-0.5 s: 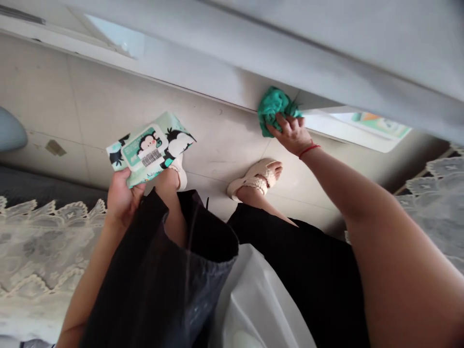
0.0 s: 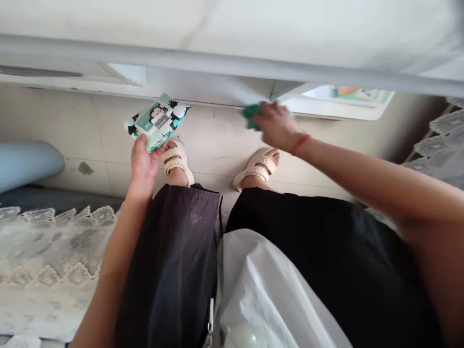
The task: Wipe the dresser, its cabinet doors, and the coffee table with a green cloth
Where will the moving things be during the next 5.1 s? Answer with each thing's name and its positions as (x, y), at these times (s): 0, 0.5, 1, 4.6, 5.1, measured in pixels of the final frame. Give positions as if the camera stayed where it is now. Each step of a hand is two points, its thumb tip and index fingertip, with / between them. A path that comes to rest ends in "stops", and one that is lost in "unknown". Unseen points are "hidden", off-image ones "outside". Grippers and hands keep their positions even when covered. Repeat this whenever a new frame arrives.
green cloth: (253, 115) (262, 106) (372, 124) hidden hidden
cartoon-printed wet wipes pack: (157, 121) (184, 90) (191, 92) hidden hidden
left hand: (146, 132)/(155, 134) (176, 65)/(186, 71) (175, 108)/(165, 127) unknown
right hand: (261, 130)/(254, 124) (272, 114)/(258, 113) (407, 138)/(409, 139) unknown

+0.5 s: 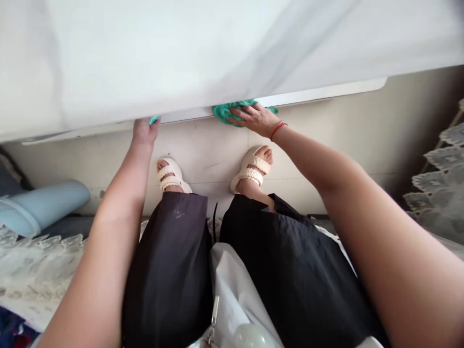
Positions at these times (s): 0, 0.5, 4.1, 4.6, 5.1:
green cloth: (231, 112) (365, 99) hidden hidden hidden
left hand: (143, 102)/(152, 104) (140, 142)/(142, 157) unknown
right hand: (242, 118)/(231, 119) (420, 104)/(419, 107) unknown

